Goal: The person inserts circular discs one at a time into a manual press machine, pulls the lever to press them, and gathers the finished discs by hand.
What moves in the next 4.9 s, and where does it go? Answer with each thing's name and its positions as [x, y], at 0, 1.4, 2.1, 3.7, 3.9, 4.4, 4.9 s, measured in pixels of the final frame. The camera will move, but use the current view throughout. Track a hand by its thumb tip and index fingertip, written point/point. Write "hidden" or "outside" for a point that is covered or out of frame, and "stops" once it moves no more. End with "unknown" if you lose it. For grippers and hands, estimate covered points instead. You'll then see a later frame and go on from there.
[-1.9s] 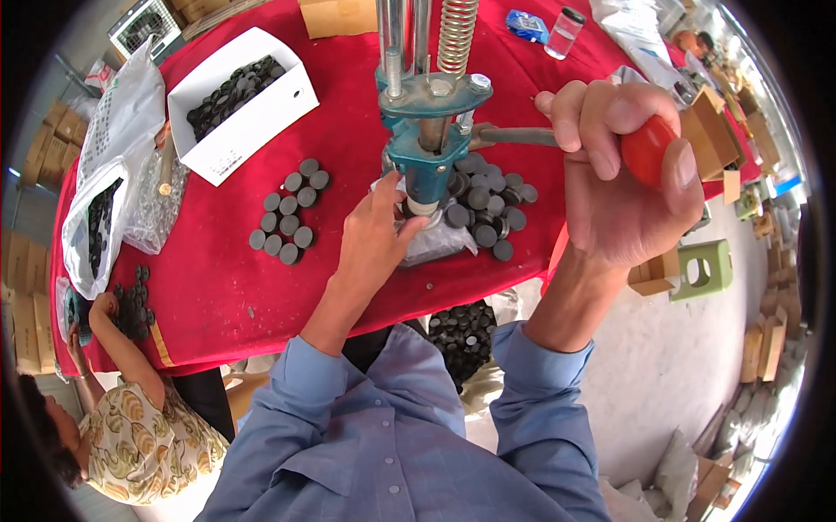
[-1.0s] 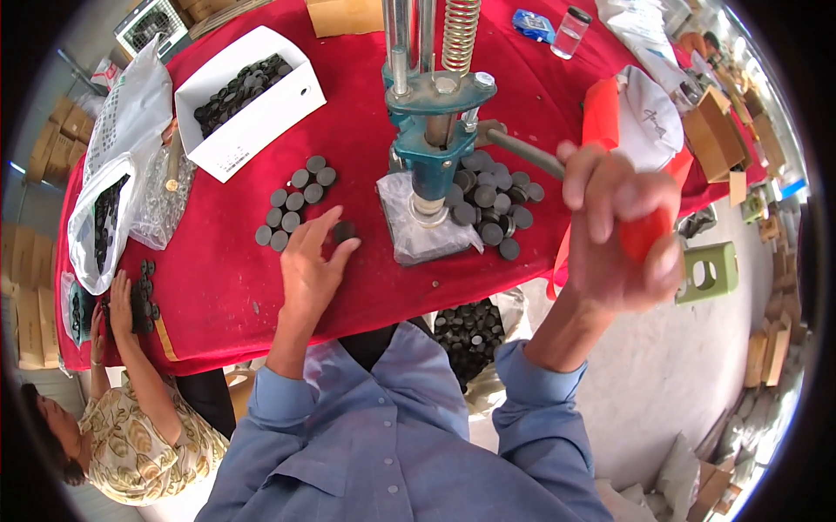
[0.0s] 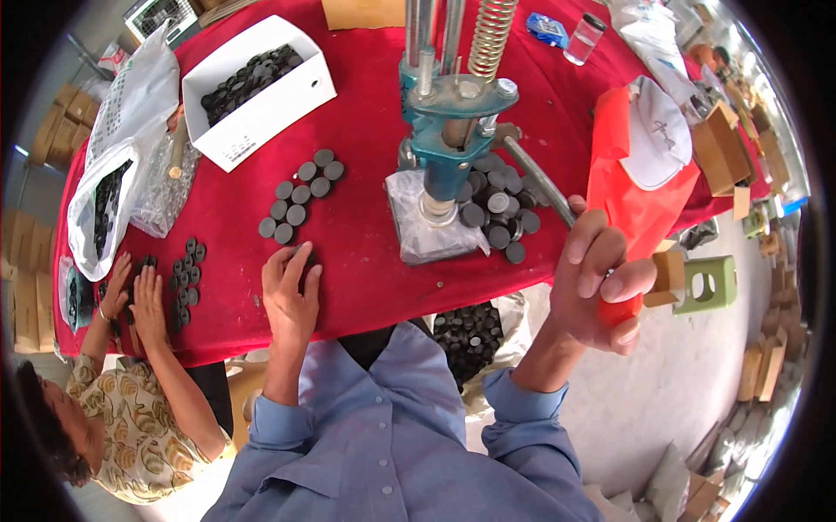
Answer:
press lever with red knob: [585, 241] [603, 221] [612, 134] [626, 134] [607, 231] [618, 212] [635, 164]
dark gray disc: [283, 232] [285, 231] [382, 232] hidden hidden hidden hidden
dark gray disc: [295, 214] [295, 214] [295, 214] [295, 214] [295, 214] [352, 227] hidden
left hand: [311, 267]/[304, 245] [295, 254]/[284, 233] [393, 243]/[366, 204] [442, 220]/[422, 179] [408, 212]/[389, 183] [359, 236]/[349, 210] [439, 220]/[422, 181]
right hand: [631, 342]/[609, 296] [660, 317]/[629, 259] [709, 144]/[636, 91] [707, 144]/[629, 94] [664, 310]/[624, 267] [684, 277]/[643, 216] [707, 204]/[644, 139]

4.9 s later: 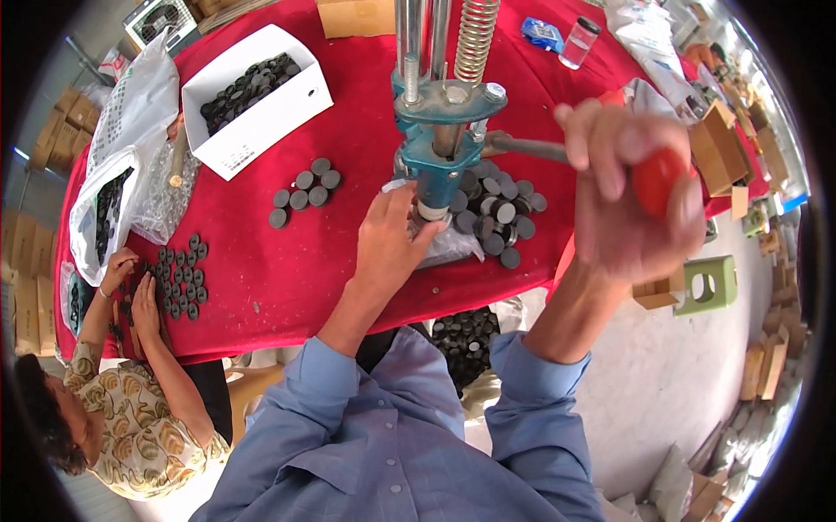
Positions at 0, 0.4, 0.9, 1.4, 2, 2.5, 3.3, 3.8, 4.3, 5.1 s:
press lever with red knob: [617, 167] [570, 251] [598, 107] [568, 251] [601, 116] [605, 194] [604, 133] [611, 171] [572, 246] [608, 137]
dark gray disc: [317, 196] [317, 196] [317, 196] [317, 196] [364, 214] hidden hidden hidden hidden hidden
dark gray disc: [330, 179] [330, 179] [330, 179] [330, 179] [330, 179] [330, 179] [356, 212] hidden hidden hidden
dark gray disc: [298, 200] [298, 200] [298, 200] [298, 200] [298, 200] [298, 200] [298, 200] [298, 200] [299, 200] [408, 219]
left hand: [433, 227]/[416, 188] [287, 224]/[277, 206] [428, 231]/[410, 191] [376, 209]/[356, 181] [368, 226]/[361, 206] [432, 226]/[413, 186] [368, 220]/[356, 193] [441, 230]/[411, 186] [301, 209]/[293, 187] [417, 233]/[395, 195]
right hand: [692, 204]/[626, 141] [617, 345]/[593, 295] [685, 91]/[598, 61] [622, 339]/[592, 295] [690, 113]/[613, 60] [689, 251]/[629, 203] [689, 136]/[615, 79] [697, 209]/[632, 149] [614, 343]/[590, 302] [694, 154]/[626, 107]

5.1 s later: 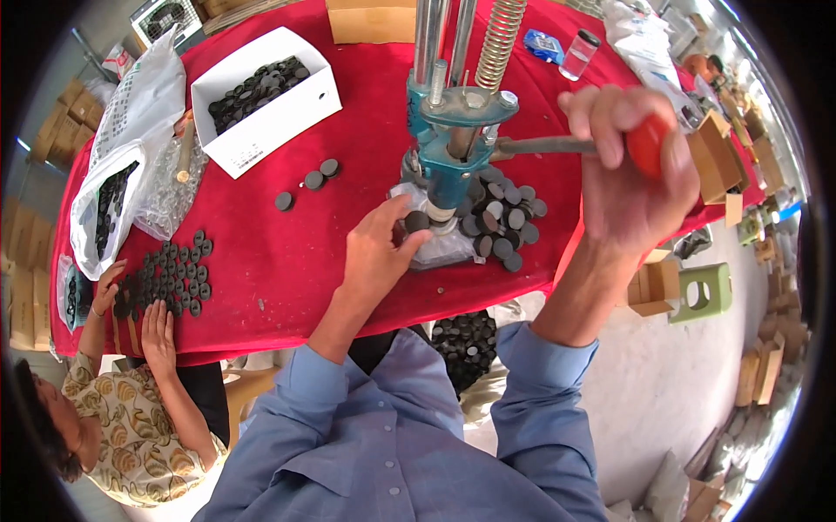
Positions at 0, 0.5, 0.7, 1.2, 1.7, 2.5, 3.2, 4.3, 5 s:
press lever with red knob: [611, 144] [583, 236] [573, 248] [618, 143] [603, 205] [605, 113] [572, 249] [616, 166] [575, 251]
dark gray disc: [330, 167] [330, 167] [333, 174] [405, 222] hidden hidden hidden hidden hidden
dark gray disc: [313, 180] [313, 180] [313, 180] [313, 180] [313, 180] [417, 217] hidden hidden hidden
left hand: [424, 236]/[405, 199] [384, 197]/[371, 170] [340, 179]/[335, 160] [412, 231]/[396, 203] [408, 210]/[389, 179] [422, 231]/[399, 188] [301, 203]/[293, 187] [453, 233]/[418, 182] [440, 231]/[419, 182]
right hand: [687, 158]/[627, 118] [639, 321]/[606, 283] [615, 337]/[591, 297] [683, 143]/[614, 89] [672, 266]/[622, 218] [678, 94]/[606, 68] [620, 334]/[595, 300] [689, 194]/[629, 144] [618, 332]/[594, 297]

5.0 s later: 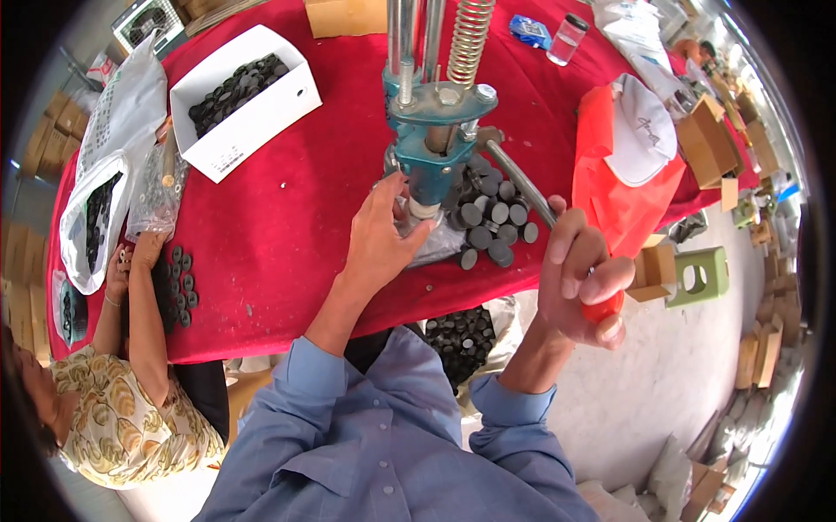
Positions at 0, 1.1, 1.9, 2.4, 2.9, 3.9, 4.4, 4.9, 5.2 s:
press lever with red knob: [568, 245] [498, 122] stops
pile of dark gray discs: [490, 213] [480, 221] [472, 210] [473, 225] [478, 264] [469, 228] [468, 242] [491, 253] [494, 273]
left hand: [428, 225]/[404, 176] [480, 293]/[472, 239] [481, 297]/[487, 254] [485, 290]/[458, 226] [475, 301]/[489, 244] [475, 302]/[486, 254] [476, 300]/[482, 253] [483, 302]/[482, 246] [475, 299]/[486, 249]
right hand: [616, 333]/[590, 295] [493, 224]/[500, 207] [509, 162]/[505, 149] [469, 191]/[467, 175] [498, 281]/[505, 267] [407, 161]/[407, 137] [417, 163]/[424, 146] [468, 208]/[465, 198] [489, 238]/[489, 229]

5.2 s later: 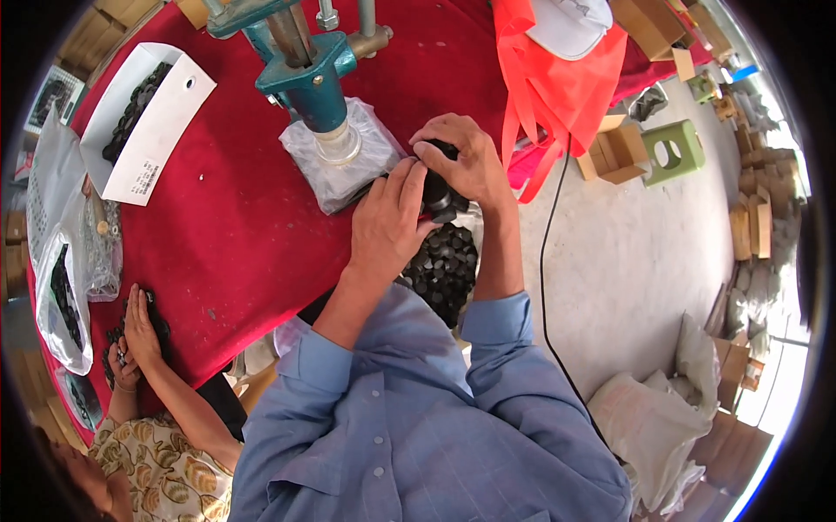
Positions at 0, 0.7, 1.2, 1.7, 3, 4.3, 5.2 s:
pile of dark gray discs: [440, 185] [428, 207] hidden hidden hidden hidden hidden
dark gray disc: hidden hidden hidden hidden [401, 108] [434, 249] [437, 269]
left hand: [431, 219]/[421, 162] [432, 221]/[446, 202] [471, 267]/[468, 252] [374, 218]/[366, 217] [365, 217]/[362, 211] [430, 269]/[424, 237] [420, 275]/[417, 261]
right hand: [422, 150]/[420, 140] [487, 197]/[486, 192] [494, 163]/[491, 159] [403, 58]/[396, 53] [393, 116]/[387, 103] [443, 257]/[437, 224] [445, 276]/[447, 257]

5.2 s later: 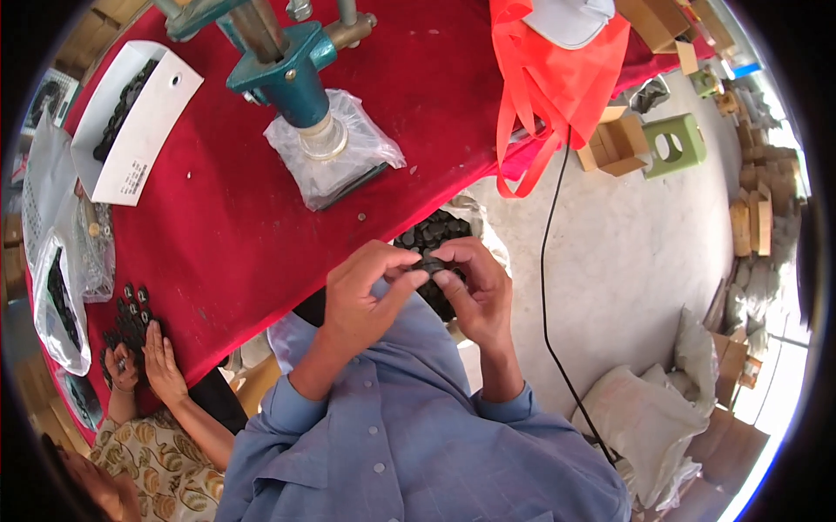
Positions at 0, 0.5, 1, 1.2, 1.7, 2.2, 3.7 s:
left hand: [412, 272]/[409, 259] [228, 268]/[232, 265] [242, 276]/[242, 277] [250, 265]/[251, 267] [247, 267]/[247, 268] [248, 268]/[247, 269] [265, 255]/[263, 258]
right hand: [439, 273]/[441, 254] [472, 279]/[472, 269] [425, 254]/[457, 228] [409, 256]/[413, 229] [449, 278]/[460, 257] [422, 268]/[435, 247] [474, 266]/[474, 254]

